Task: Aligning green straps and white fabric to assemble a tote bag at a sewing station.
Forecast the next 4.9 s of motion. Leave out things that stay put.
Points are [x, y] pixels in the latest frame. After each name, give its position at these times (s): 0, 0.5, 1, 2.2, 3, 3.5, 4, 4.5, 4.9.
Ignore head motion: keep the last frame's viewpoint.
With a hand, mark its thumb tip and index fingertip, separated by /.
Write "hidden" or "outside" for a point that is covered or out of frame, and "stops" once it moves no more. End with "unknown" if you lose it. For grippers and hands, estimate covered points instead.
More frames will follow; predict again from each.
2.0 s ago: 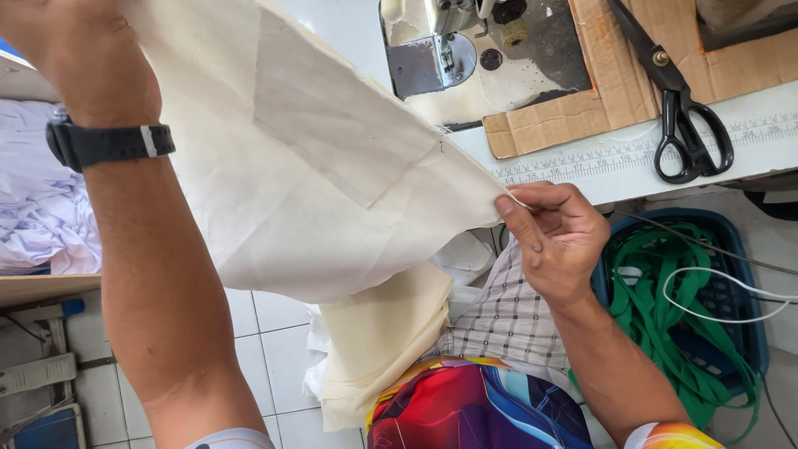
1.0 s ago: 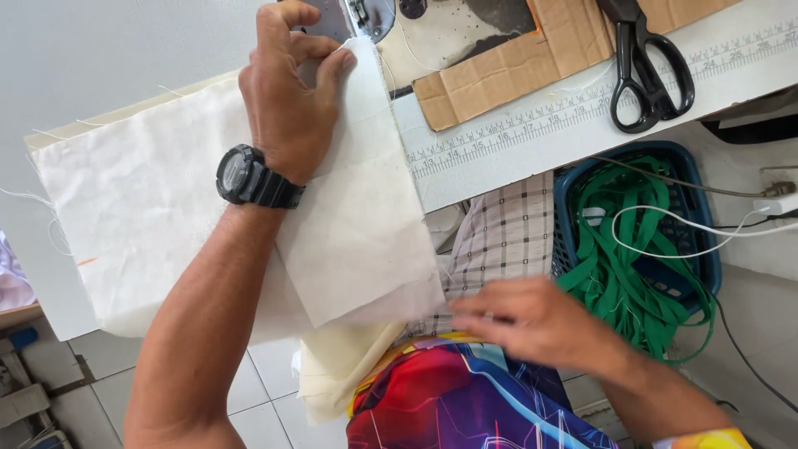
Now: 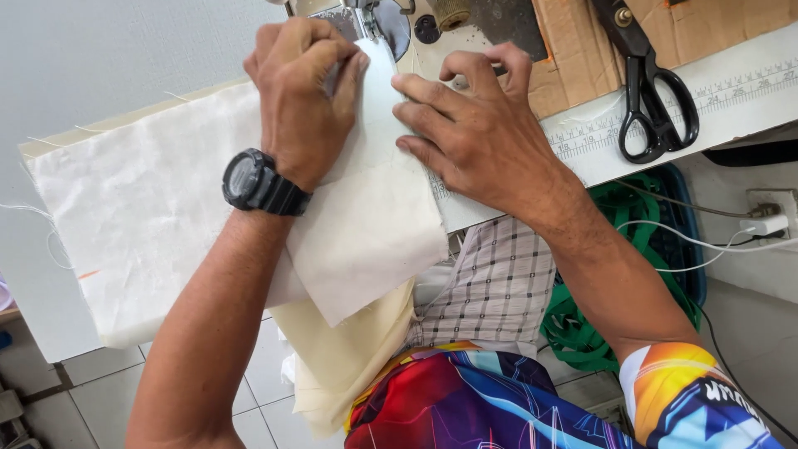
white fabric tote panel with pocket: [224, 200] [216, 193] [214, 202] [218, 209] [247, 216] [263, 223] [275, 216] stops
left hand: [363, 55]/[354, 63] [358, 43]/[354, 51] [389, 89]/[365, 41] [389, 86]/[366, 25] [387, 269]/[346, 215] [390, 273]/[410, 248] [398, 276]/[417, 257] [435, 217]/[425, 170] [436, 227]/[434, 176]
right hand: [400, 138]/[400, 109] [398, 122]/[400, 99] [390, 153]/[406, 105] [384, 163]/[409, 105] [466, 294]/[470, 236] [448, 289]/[453, 277] [456, 303]/[459, 293] [460, 303]/[468, 301] [464, 319]/[468, 305]

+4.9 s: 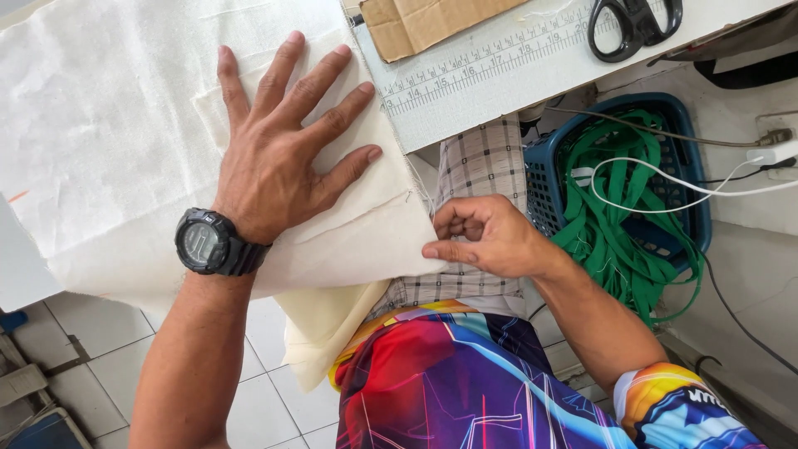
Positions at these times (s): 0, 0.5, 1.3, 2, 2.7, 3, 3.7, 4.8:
white fabric tote panel with pocket: [199, 143] [199, 155] [162, 138] [158, 108] [142, 58] [138, 56] [119, 68] [127, 66]
left hand: [379, 148]/[371, 88] [372, 144]/[367, 108] [371, 150]/[358, 94] [372, 147]/[346, 53] [357, 103]/[328, 2] [346, 71]/outside [339, 70]/outside [335, 72]/outside
right hand: [428, 257]/[433, 242] [433, 258]/[436, 249] [424, 197]/[405, 183] [396, 182]/[397, 181] [373, 125]/[377, 124] [362, 89]/[363, 97] outside outside

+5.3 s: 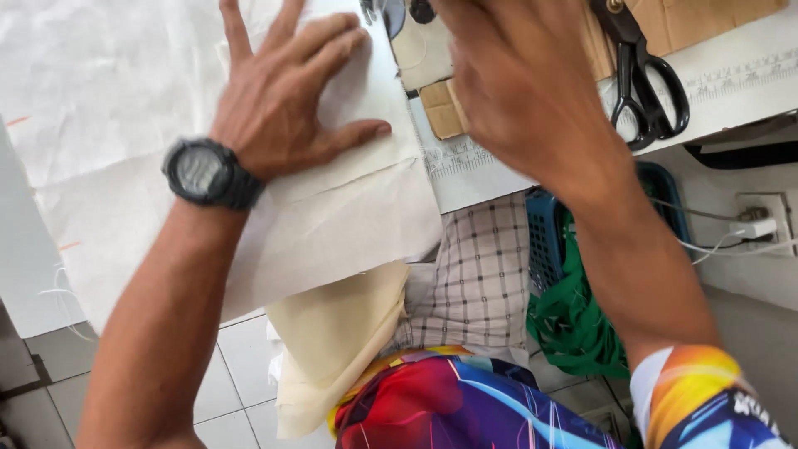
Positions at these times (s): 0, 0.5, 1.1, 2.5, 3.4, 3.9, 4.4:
white fabric tote panel with pocket: [199, 118] [239, 159] [257, 169] [209, 128] [191, 74] [175, 37] [154, 48]
left hand: [386, 121]/[360, 34] [412, 239]/[423, 208] [414, 244]/[421, 237] [385, 133]/[373, 84] [365, 61]/[353, 12] unknown

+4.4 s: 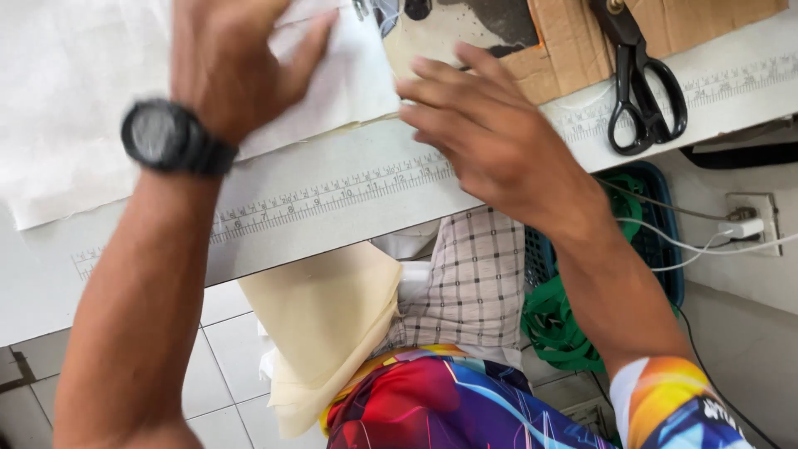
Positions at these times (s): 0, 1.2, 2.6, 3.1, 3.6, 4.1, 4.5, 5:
white fabric tote panel with pocket: [143, 69] [149, 61] [105, 24] [126, 34] [146, 43] [117, 100] [181, 166] [207, 186]
left hand: [329, 9]/[289, 20] [358, 124]/[364, 82] [330, 36]/outside unknown
right hand: [416, 130]/[408, 112] [383, 101]/[383, 67] unknown

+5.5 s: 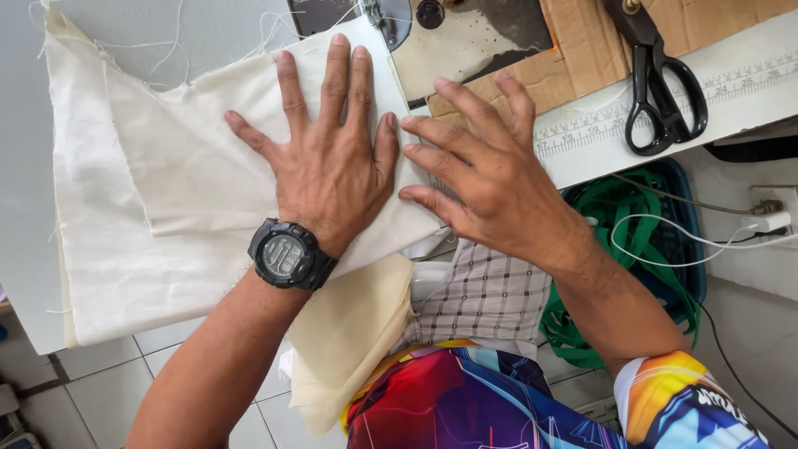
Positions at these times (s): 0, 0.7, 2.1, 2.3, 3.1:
white fabric tote panel with pocket: [231, 187] [223, 180] [253, 155] [249, 152] [281, 160]
left hand: [389, 116]/[360, 52] [394, 107]/[367, 39] [200, 69]/[160, 31] [65, 107]/[25, 118] outside
right hand: [398, 191]/[408, 149] [396, 203]/[410, 156] [443, 316]/[452, 285] [414, 281]/[427, 230] [575, 5]/outside

